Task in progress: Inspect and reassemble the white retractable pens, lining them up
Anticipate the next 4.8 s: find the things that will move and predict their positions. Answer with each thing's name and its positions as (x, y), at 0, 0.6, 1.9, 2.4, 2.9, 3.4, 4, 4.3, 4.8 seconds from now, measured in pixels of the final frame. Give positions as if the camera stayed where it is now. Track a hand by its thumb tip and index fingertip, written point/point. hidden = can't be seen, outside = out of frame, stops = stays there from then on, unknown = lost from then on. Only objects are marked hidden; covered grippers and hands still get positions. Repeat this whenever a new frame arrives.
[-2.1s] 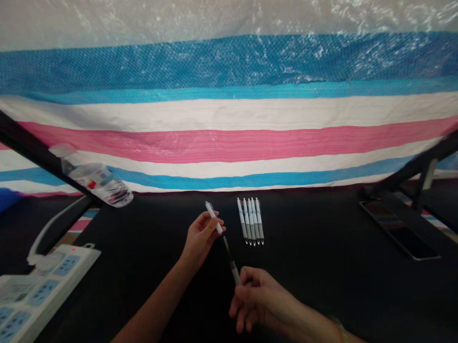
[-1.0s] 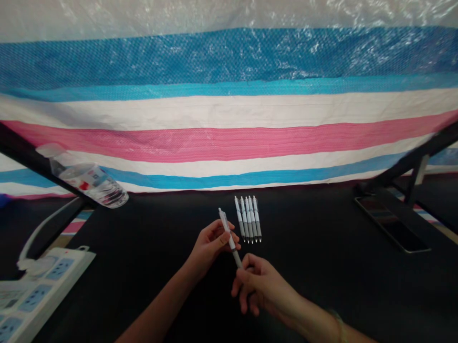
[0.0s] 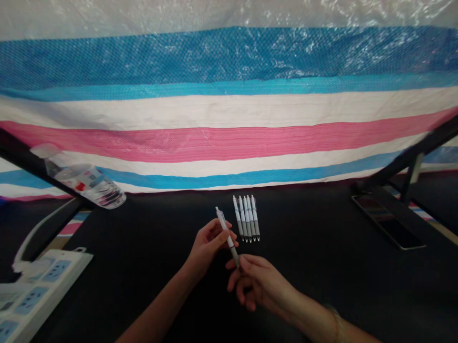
white retractable pen with gray grip: (228, 238) (228, 239) (229, 240) (227, 238) (228, 223) (230, 220) stops
white retractable pen with gray grip: (238, 218) (238, 218) (238, 218) (238, 218) (238, 218) (238, 218) (239, 221) (239, 222) (241, 227)
left hand: (230, 231)/(230, 228) (229, 231)/(229, 229) (232, 230)/(221, 208) (228, 227)/(218, 208) (224, 227)/(220, 208) (230, 239)/(240, 234) (231, 241)/(241, 237) stops
right hand: (237, 259)/(231, 271) (238, 257)/(233, 278) (240, 260)/(234, 262) (240, 260)/(234, 262) (243, 255)/(236, 256) (244, 249)/(236, 242) (242, 252)/(241, 251) (241, 253)/(238, 250) (240, 258)/(241, 260)

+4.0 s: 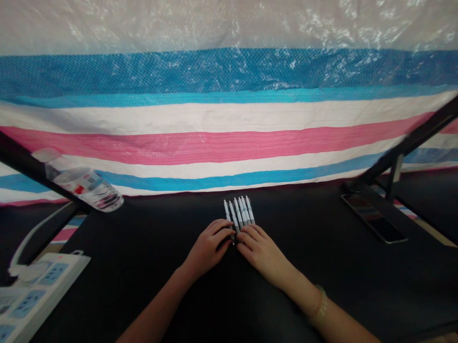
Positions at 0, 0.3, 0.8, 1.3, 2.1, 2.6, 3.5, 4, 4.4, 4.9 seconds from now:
white retractable pen with gray grip: (235, 220) (235, 221) (237, 226) (241, 232) (222, 236) (226, 247) stops
left hand: (227, 240)/(237, 235) (228, 240)/(238, 236) (228, 241)/(238, 237) (226, 237)/(235, 228) (215, 218)/(218, 217) (223, 227)/(225, 226) (225, 225)/(227, 225) stops
right hand: (238, 250)/(237, 249) (237, 251)/(235, 248) (237, 256)/(238, 258) (247, 244)/(240, 245) (236, 268)/(233, 248) (232, 265)/(226, 283) (235, 262)/(227, 269) (234, 270)/(229, 271) stops

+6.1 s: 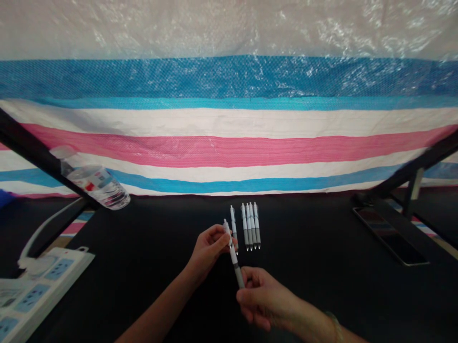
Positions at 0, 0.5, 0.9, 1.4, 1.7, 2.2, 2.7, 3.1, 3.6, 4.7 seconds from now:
white retractable pen with gray grip: (235, 259) (223, 251) (226, 250) (233, 256) (233, 256) (230, 252) (232, 252) (232, 251) (234, 251) (230, 251)
left hand: (231, 234)/(229, 235) (212, 219)/(212, 219) (216, 221)/(216, 221) (231, 236)/(228, 236) (231, 236)/(232, 235) (227, 231)/(227, 229) (228, 232)/(228, 230) (228, 232)/(228, 230) (229, 234)/(230, 231) (228, 231)/(222, 219)
right hand: (235, 298)/(241, 289) (234, 308)/(239, 292) (235, 302)/(240, 290) (236, 289)/(242, 284) (239, 279)/(237, 288) (240, 269)/(235, 284) (241, 267)/(231, 281) (241, 268)/(230, 281) (243, 266)/(235, 284) (240, 265)/(236, 271)

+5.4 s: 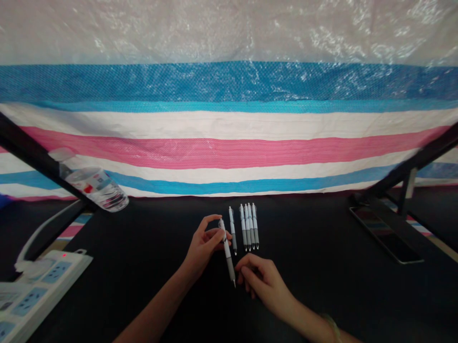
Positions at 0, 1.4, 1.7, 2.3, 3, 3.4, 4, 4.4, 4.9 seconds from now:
white retractable pen with gray grip: (228, 252) (230, 231) stops
white retractable pen with gray grip: (243, 228) (243, 228) (244, 228) (244, 230) (262, 246) (247, 258) (245, 271) (237, 269) (234, 264)
left hand: (226, 230)/(221, 219) (231, 219)/(227, 209) (234, 245)/(231, 232) (229, 248)/(227, 238) (226, 249)/(224, 235) (233, 256)/(234, 262) (227, 264)/(229, 277) (221, 260)/(221, 273) (218, 256)/(217, 268)
right hand: (238, 268)/(236, 275) (246, 264)/(239, 268) (247, 262)/(235, 249) (244, 261)/(240, 259) (273, 250)/(279, 251) (267, 252)/(262, 258) (262, 273)/(259, 272) (264, 261)/(263, 271) (263, 258)/(265, 281)

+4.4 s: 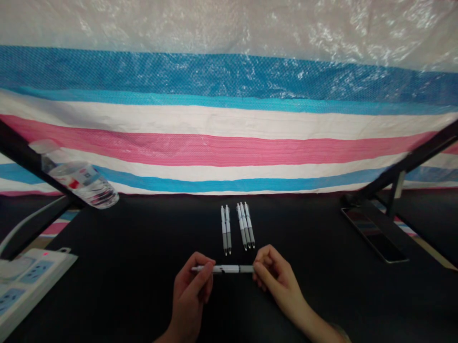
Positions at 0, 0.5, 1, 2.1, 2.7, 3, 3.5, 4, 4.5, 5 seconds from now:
white retractable pen with gray grip: (228, 269) (226, 264) (226, 263) (229, 259) (230, 268) (225, 262) (226, 264) (229, 265) (226, 260) (224, 269)
left hand: (212, 259)/(212, 272) (210, 256)/(209, 268) (209, 256)/(208, 267) (205, 252)/(205, 262) (213, 256)/(211, 268) (209, 252)/(207, 264) (211, 253)/(208, 265) (215, 252)/(211, 265) (223, 258)/(223, 251) (225, 254)/(212, 228)
right hand: (256, 261)/(254, 271) (256, 258)/(256, 280) (255, 258)/(253, 271) (265, 259)/(266, 260) (257, 264)/(256, 289) (254, 265)/(253, 268) (252, 269)/(246, 274) (253, 265)/(257, 293) (247, 274)/(249, 296) (245, 278)/(241, 290)

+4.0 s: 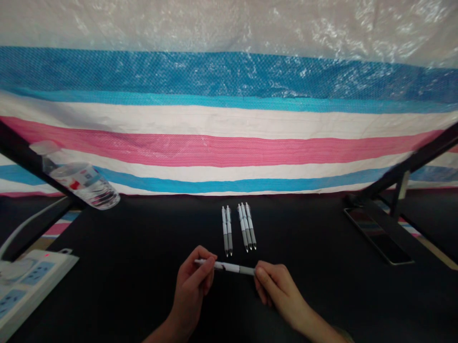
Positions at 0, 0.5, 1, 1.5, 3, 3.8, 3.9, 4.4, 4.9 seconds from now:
white retractable pen with gray grip: (230, 267) (227, 262) (225, 271) (225, 275) (219, 232) stops
white retractable pen with gray grip: (243, 228) (243, 228) (243, 228) (243, 228) (244, 228) (260, 278) (258, 275) (240, 275) (240, 270)
left hand: (216, 254)/(212, 267) (224, 259)/(224, 253) (226, 256)/(213, 229) (227, 256)/(219, 232) (221, 232)/(218, 215) (226, 277)/(223, 240) (229, 283)/(230, 252) (222, 268)/(215, 282) (220, 271)/(219, 272)
right hand: (255, 267)/(259, 295) (248, 276)/(251, 299) (247, 280)/(243, 293) (248, 278)/(244, 290) (246, 263)/(236, 254) (282, 273)/(285, 277) (281, 267)/(284, 274) (257, 274)/(250, 275) (257, 271)/(250, 267)

